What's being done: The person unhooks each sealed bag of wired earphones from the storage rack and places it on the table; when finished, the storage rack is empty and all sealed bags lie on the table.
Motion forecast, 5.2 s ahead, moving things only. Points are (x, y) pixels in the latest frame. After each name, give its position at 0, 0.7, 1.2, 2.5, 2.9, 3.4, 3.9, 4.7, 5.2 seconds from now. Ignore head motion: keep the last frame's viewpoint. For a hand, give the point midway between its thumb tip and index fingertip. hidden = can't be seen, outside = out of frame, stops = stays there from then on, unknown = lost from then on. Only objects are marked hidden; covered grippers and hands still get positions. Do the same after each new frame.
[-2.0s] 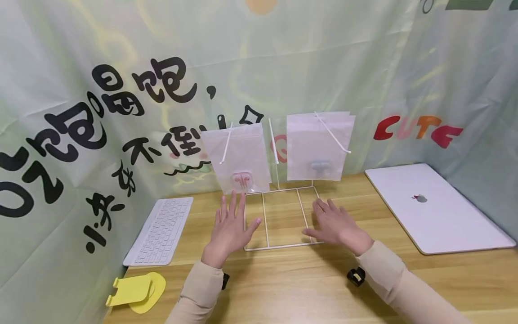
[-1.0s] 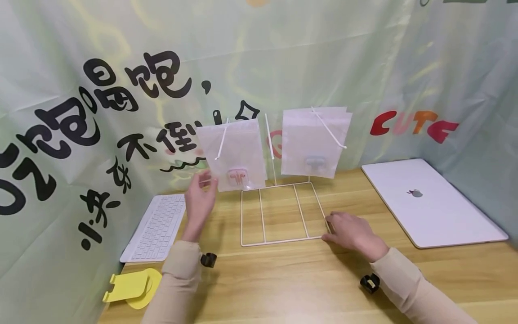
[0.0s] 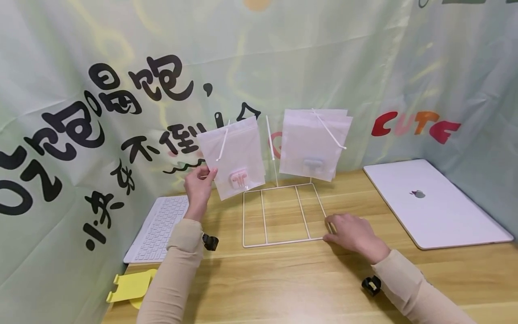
sealed bag with pink earphones: (234, 157) (234, 160) (233, 165) (228, 189) (227, 195) (222, 205) (218, 216) (218, 205) (214, 235)
left hand: (218, 169) (219, 172) (221, 178) (213, 206) (212, 212) (206, 222) (201, 229) (204, 227) (194, 246)

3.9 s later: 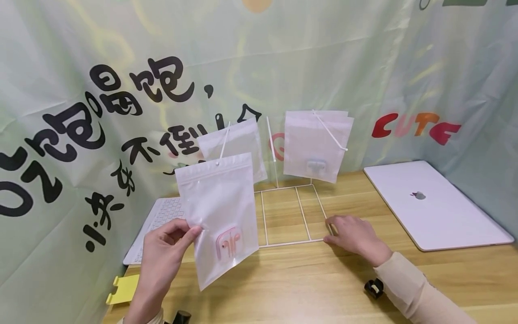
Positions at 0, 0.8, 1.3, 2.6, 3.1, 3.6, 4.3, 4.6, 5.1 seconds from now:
sealed bag with pink earphones: (219, 217) (223, 206) (219, 235) (212, 231) (216, 233) stops
left hand: (202, 230) (205, 228) (195, 247) (189, 232) (194, 232) (196, 233) (193, 229) (194, 209) (204, 175)

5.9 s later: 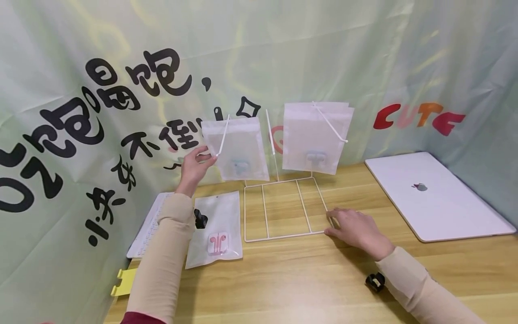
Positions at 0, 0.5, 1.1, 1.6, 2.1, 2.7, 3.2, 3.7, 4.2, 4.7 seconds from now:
sealed bag with teal earphones: (236, 150) (237, 149) (233, 154) (233, 160) (232, 169) (230, 180) (229, 189) (226, 198) (223, 204) (222, 205)
left hand: (216, 152) (218, 158) (215, 161) (216, 169) (214, 179) (210, 191) (208, 202) (204, 209) (199, 215) (198, 213)

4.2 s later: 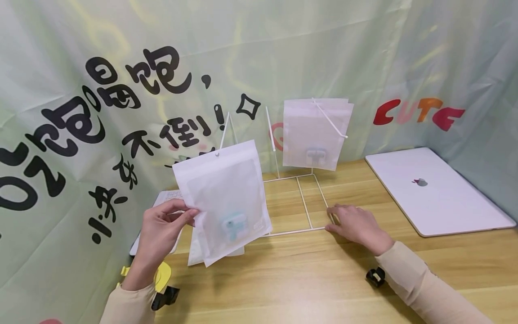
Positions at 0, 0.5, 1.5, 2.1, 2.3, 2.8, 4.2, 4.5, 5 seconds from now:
sealed bag with teal earphones: (224, 201) (223, 202) (244, 242) (265, 267) (273, 277) (281, 288) stops
left hand: (200, 212) (200, 210) (216, 246) (240, 267) (245, 273) (249, 286) (252, 284) (254, 283) (245, 251)

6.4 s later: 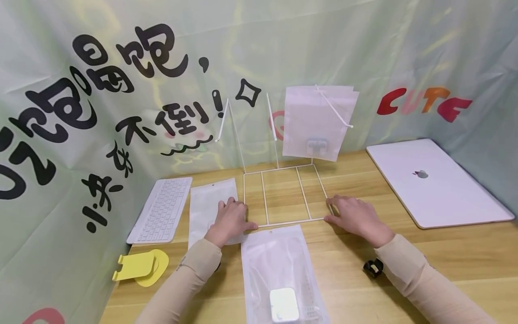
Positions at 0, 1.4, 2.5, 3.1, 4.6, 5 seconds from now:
sealed bag with light blue earphones: (319, 123) (319, 123) (316, 124) (320, 126) (332, 143) (337, 149)

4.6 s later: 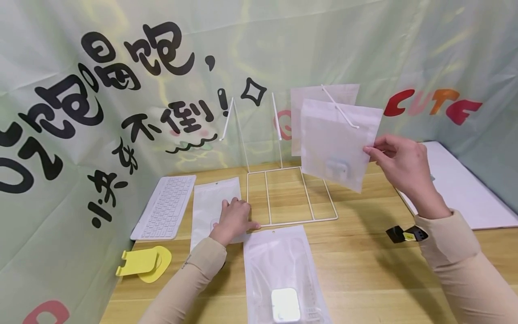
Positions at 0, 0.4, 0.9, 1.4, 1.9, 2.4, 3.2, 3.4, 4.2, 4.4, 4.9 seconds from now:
sealed bag with light blue earphones: (338, 144) (343, 150) (348, 155) (351, 162) (356, 168) (361, 172) (372, 188) (381, 190) (372, 192) (370, 194) (365, 196)
right hand: (373, 150) (380, 158) (387, 166) (392, 173) (399, 178) (409, 181) (422, 189) (423, 182) (402, 173) (398, 175) (392, 178)

